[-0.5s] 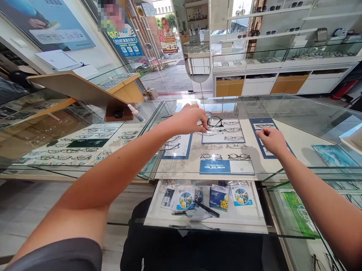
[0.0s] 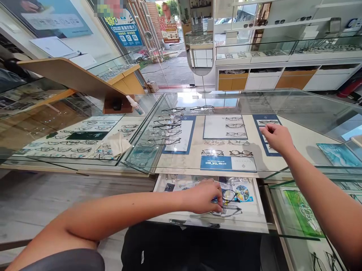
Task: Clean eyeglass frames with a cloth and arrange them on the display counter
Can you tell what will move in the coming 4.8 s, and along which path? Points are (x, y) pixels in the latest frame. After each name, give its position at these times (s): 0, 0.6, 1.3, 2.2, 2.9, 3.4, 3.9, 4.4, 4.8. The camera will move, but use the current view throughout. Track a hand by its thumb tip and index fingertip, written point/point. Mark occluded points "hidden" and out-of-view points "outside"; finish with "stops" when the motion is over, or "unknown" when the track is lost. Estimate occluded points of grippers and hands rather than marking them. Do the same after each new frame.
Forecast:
round black eyeglasses: (226, 197) (210, 122) (214, 122) (214, 122) (213, 123) (215, 125) (216, 123) (214, 125) (214, 125)
left hand: (223, 214)/(219, 209) (210, 136)/(210, 137) (212, 134)/(213, 135) (212, 134)/(212, 135) (208, 127)/(212, 125) (210, 128)/(214, 126) (217, 124)/(217, 125) (230, 188)/(213, 189) (216, 122)/(203, 127)

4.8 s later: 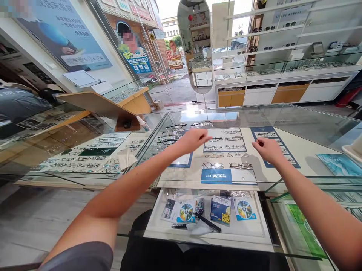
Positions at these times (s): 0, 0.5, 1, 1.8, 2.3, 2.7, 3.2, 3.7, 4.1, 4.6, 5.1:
slim dark eyeglasses: (202, 124) (203, 122) (219, 151) (225, 194) (213, 143) (214, 131) stops
bunch of thin metal eyeglasses: (164, 148) (164, 148) (164, 148) (164, 148) (164, 148) (164, 148) (164, 148) (164, 148) (164, 148) (164, 148) (171, 152)
left hand: (212, 136)/(201, 142) (203, 127)/(202, 128) (215, 159)/(214, 160) (219, 196)/(218, 196) (210, 147)/(212, 147) (215, 137)/(214, 136) (221, 134)/(218, 134) (221, 138)/(220, 138) (225, 188)/(219, 190) (166, 158)/(166, 157) (168, 154)/(167, 156)

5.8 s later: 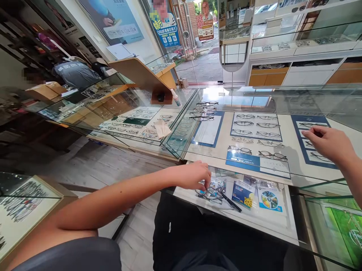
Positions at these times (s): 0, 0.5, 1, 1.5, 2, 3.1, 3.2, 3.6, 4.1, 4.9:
bunch of thin metal eyeglasses: (209, 193) (204, 141) (204, 140) (204, 138) stops
bunch of black eyeglasses: (202, 116) (202, 116) (202, 116) (202, 116) (202, 116) (202, 116) (202, 116) (202, 116) (204, 115) (203, 164)
left hand: (203, 191)/(204, 192) (203, 142)/(204, 144) (203, 139)/(203, 141) (206, 139)/(204, 138) (209, 138)/(207, 137) (211, 175)/(210, 175) (213, 186)/(212, 186) (200, 116)/(199, 116) (200, 118)/(200, 118) (197, 166)/(199, 171)

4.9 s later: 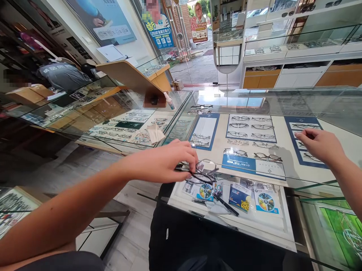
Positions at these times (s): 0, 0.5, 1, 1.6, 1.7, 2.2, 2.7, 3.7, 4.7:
bunch of black eyeglasses: (198, 172) (214, 183) (213, 134) (204, 127) stops
left hand: (192, 174)/(194, 179) (208, 181)/(208, 183) (209, 136)/(212, 137) (202, 130)/(204, 131) (202, 132)/(204, 132) (203, 131)/(203, 132) (204, 127)/(203, 129) (202, 124)/(205, 124) (223, 185)/(213, 186)

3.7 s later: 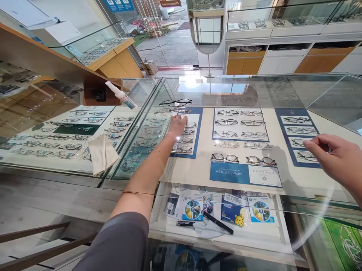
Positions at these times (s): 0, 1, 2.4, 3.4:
dark oval eyeglasses: (176, 102) (176, 102) hidden (216, 175)
left hand: (182, 124)/(186, 123) (219, 256)/(202, 262) unknown

